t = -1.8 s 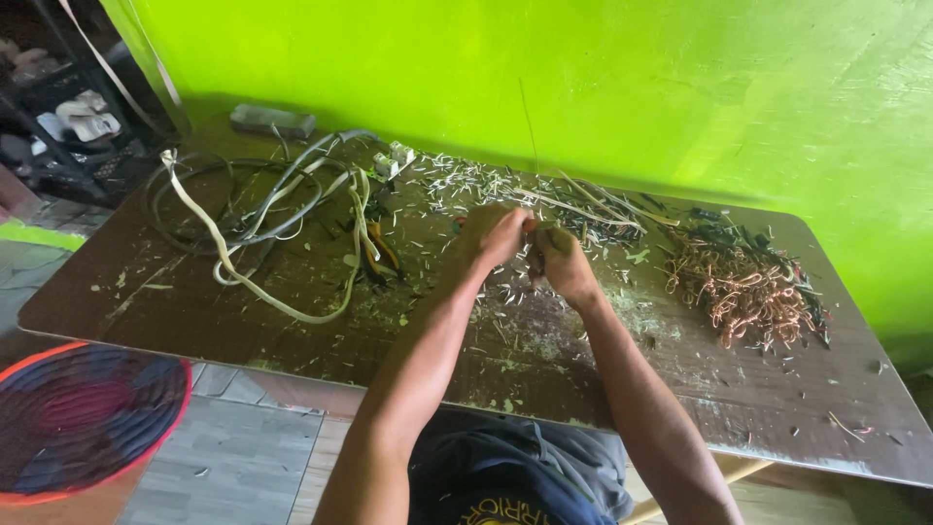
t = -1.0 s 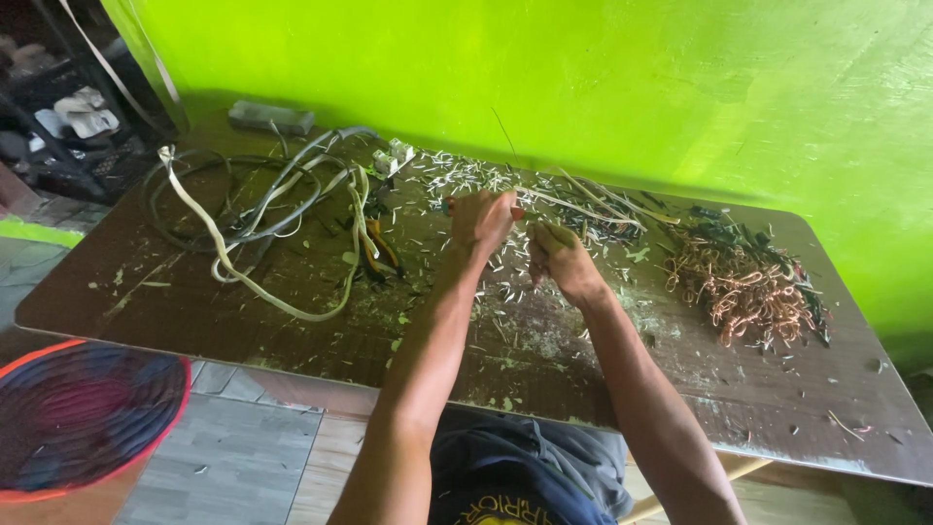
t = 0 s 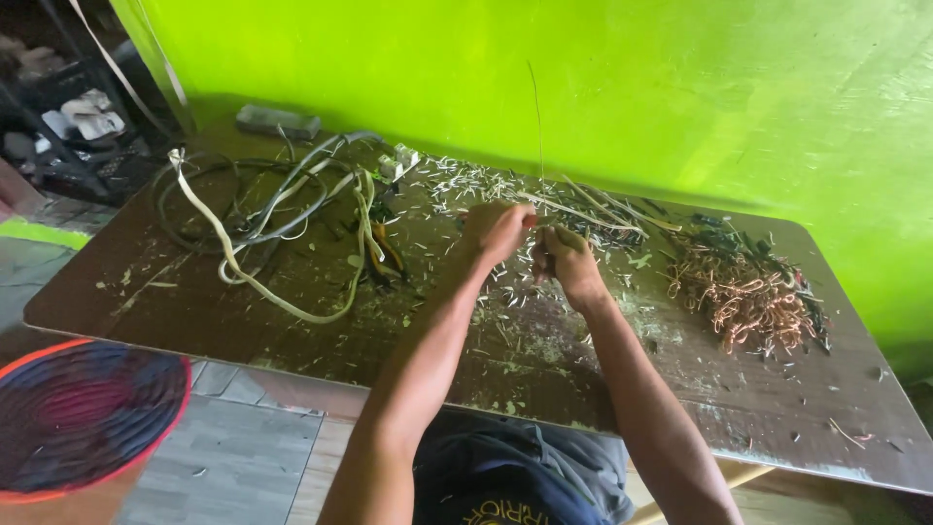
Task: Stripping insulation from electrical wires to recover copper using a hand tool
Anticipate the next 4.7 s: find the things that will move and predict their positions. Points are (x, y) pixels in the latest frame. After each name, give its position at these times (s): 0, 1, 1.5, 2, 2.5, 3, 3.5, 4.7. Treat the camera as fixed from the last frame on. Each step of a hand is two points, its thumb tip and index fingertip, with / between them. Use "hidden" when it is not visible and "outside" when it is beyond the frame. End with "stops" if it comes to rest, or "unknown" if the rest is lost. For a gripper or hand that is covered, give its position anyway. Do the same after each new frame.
red-handled utility knife: (526, 220) (463, 193) (519, 216) (529, 224) (522, 217) stops
thin partly stripped copper wire: (541, 155) (555, 152) (532, 155) (536, 159) (529, 162) (546, 157) (559, 165) (522, 167)
left hand: (530, 213)/(524, 232) (460, 213)/(461, 195) (518, 223)/(525, 223) (516, 237)/(530, 213) (516, 195)/(528, 216) (521, 194)/(531, 216) (526, 197)/(536, 212) (520, 192)/(514, 224)
right hand: (550, 230)/(537, 241) (559, 226)/(550, 236) (543, 234)/(531, 240) (548, 231)/(538, 239) (549, 227)/(539, 236) (552, 228)/(546, 240) (551, 226)/(535, 239) (536, 235)/(522, 257)

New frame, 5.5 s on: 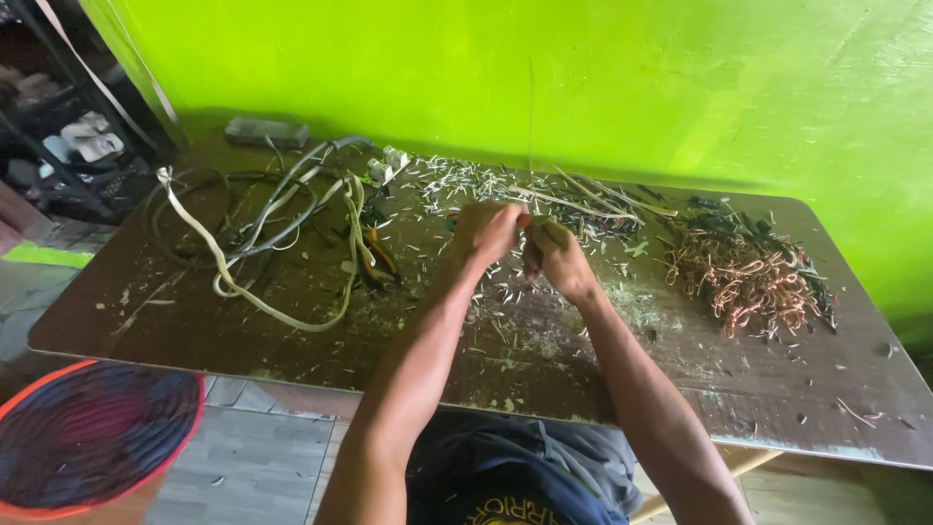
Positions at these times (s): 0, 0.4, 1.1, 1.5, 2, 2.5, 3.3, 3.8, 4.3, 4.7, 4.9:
red-handled utility knife: (520, 220) (524, 219) (446, 194) (514, 213) (522, 222) (515, 215) (521, 208) (519, 213) (524, 209) (514, 199) (509, 200)
thin partly stripped copper wire: (529, 149) (530, 147) (530, 156) (535, 143) (520, 148) (514, 159) (510, 157) (506, 154) (516, 159) (502, 156) (514, 151)
left hand: (518, 213)/(524, 223) (511, 195)/(524, 223) (442, 203)/(448, 208) (514, 203)/(514, 228) (509, 194)/(517, 226) (506, 196)/(500, 226) (516, 189)/(512, 222) (511, 210)/(519, 222) (523, 192)/(517, 216) (522, 170)/(517, 192) (508, 175)/(525, 170)
right hand: (535, 227)/(521, 242) (534, 226)/(522, 241) (535, 226)/(520, 245) (540, 226)/(527, 238) (534, 226)/(522, 242) (537, 225)/(523, 247) (537, 221)/(525, 244) stops

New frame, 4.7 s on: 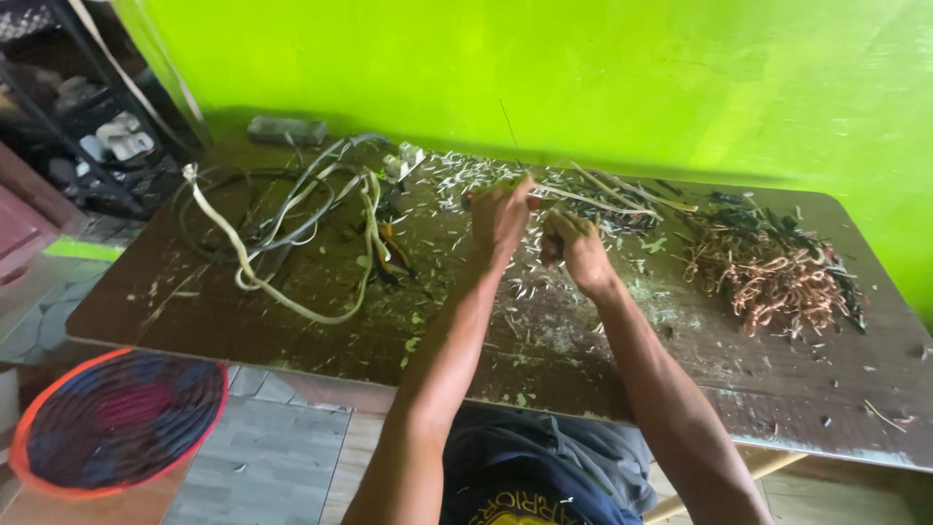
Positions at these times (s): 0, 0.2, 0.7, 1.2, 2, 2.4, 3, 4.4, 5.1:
thin partly stripped copper wire: (519, 160) (532, 155) (555, 140) (520, 146) (551, 155) (532, 153) (556, 149) (528, 159) (545, 160)
left hand: (540, 174)/(534, 195) (525, 179)/(542, 174) (525, 218)/(540, 184) (528, 197)/(530, 195) (530, 202)/(531, 203) (539, 197)/(532, 203) (530, 225)/(537, 217) (523, 204)/(539, 218) (529, 202)/(542, 213)
right hand: (556, 213)/(546, 237) (554, 218)/(543, 241) (567, 216)/(549, 235) (561, 203)/(557, 195) (561, 214)/(557, 202) (537, 237)/(537, 231) (559, 222)/(544, 232) (556, 222)/(543, 232) (560, 217)/(546, 218)

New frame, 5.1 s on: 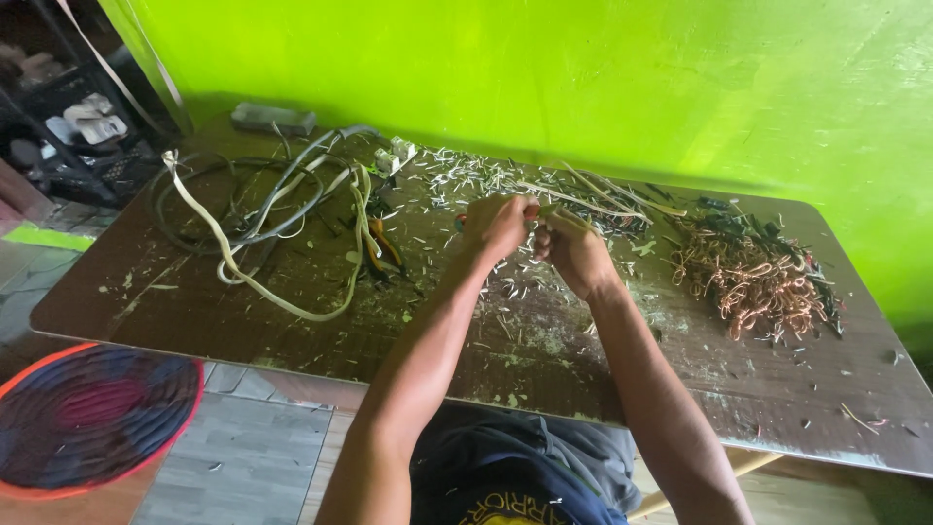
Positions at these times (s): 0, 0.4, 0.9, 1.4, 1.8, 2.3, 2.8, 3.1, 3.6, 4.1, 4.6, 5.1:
red-handled utility knife: (528, 213) (529, 217) (532, 217) (528, 212) (529, 210) (530, 217) (526, 208) (485, 188) (518, 198) (519, 195) (528, 209) (534, 208)
thin partly stripped copper wire: (541, 157) (573, 160) (548, 142) (535, 153) (533, 158) (535, 166) (523, 164) (516, 160) (533, 149) (514, 146) (536, 143) (535, 147)
left hand: (523, 199)/(535, 211) (519, 227)/(530, 213) (516, 230)/(532, 211) (523, 189)/(516, 223) (517, 200)/(510, 222) (528, 205)/(528, 227) (519, 198)/(518, 218) (486, 183)/(494, 191) (521, 191)/(540, 172) (531, 190)/(529, 183) (517, 223)/(535, 210) (533, 187)/(524, 209)
right hand: (554, 215)/(540, 215) (547, 221)/(543, 222) (548, 227)/(543, 228) (542, 223)/(534, 229) (546, 225)/(538, 233) (536, 237)/(525, 239) (547, 220)/(533, 251) (548, 225)/(534, 253) (555, 219)/(541, 251) (546, 224)/(532, 240) (559, 216)/(544, 240) (556, 212)/(535, 237)

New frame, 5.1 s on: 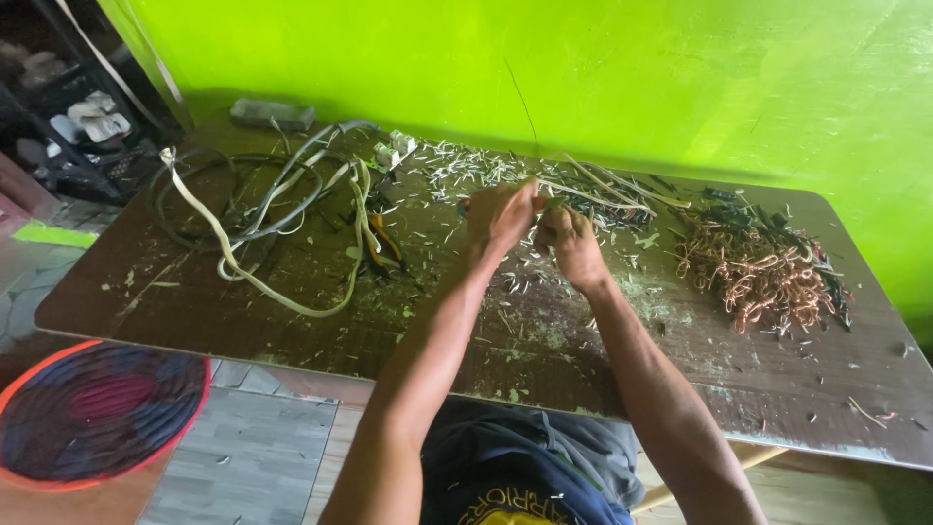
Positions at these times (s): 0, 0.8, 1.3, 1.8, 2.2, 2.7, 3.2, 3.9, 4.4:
red-handled utility knife: (535, 204) (499, 179) (507, 178) (531, 207) (530, 209) (527, 200) (467, 169) (510, 180) (523, 183)
thin partly stripped copper wire: (535, 143) (511, 150) (510, 148) (515, 147) (524, 143) (516, 147) (531, 140) (534, 132) (583, 155)
left hand: (533, 183)/(524, 206) (509, 167)/(509, 164) (523, 172)/(519, 181) (516, 218)/(532, 211) (517, 216)/(526, 205) (516, 190)/(517, 209) (463, 186)/(472, 172) (508, 183)/(521, 155) (519, 183)/(528, 170)
right hand: (556, 209)/(536, 234) (547, 214)/(543, 242) (539, 219)/(526, 242) (549, 216)/(542, 238) (550, 217)/(538, 234) (553, 209)/(545, 236) (557, 206)/(541, 235) (556, 208)/(538, 224) (593, 184)/(573, 196)

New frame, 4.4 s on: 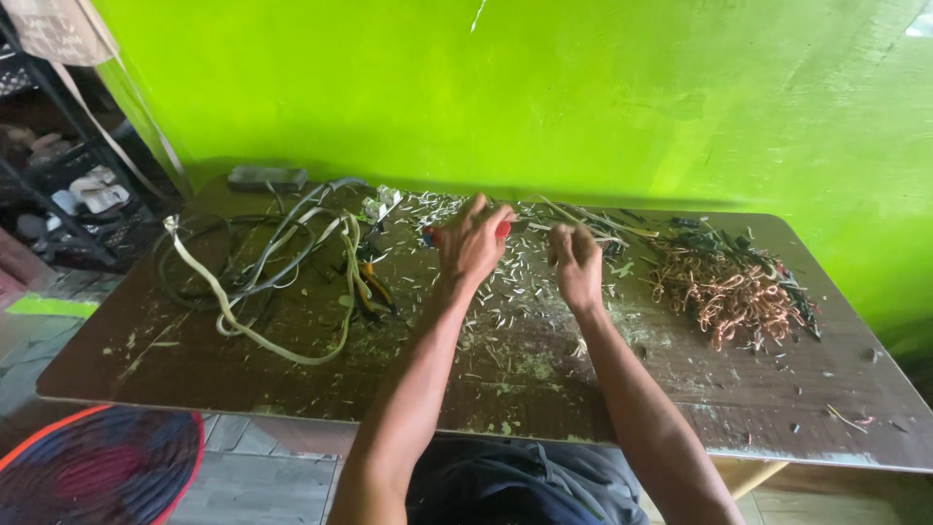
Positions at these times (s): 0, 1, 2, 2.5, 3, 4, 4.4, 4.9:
red-handled utility knife: (500, 229) (513, 249) (496, 232) (498, 237) (510, 244) stops
thin partly stripped copper wire: (551, 201) (558, 207) (518, 227) (517, 230) (524, 236) (517, 227) (516, 223) (527, 226)
left hand: (496, 229)/(504, 217) (520, 250)/(518, 253) (513, 224)/(506, 227) (496, 249)/(500, 244) (498, 231)/(501, 259) (498, 230)/(502, 252) (497, 226)/(511, 233) (498, 224)/(506, 251)
right hand: (563, 226)/(546, 238) (555, 229)/(545, 227) (527, 244)/(515, 242) (526, 242)/(515, 241) (529, 248)/(524, 246) (529, 246)/(521, 248) (529, 245)/(519, 236) (538, 240)/(526, 240)

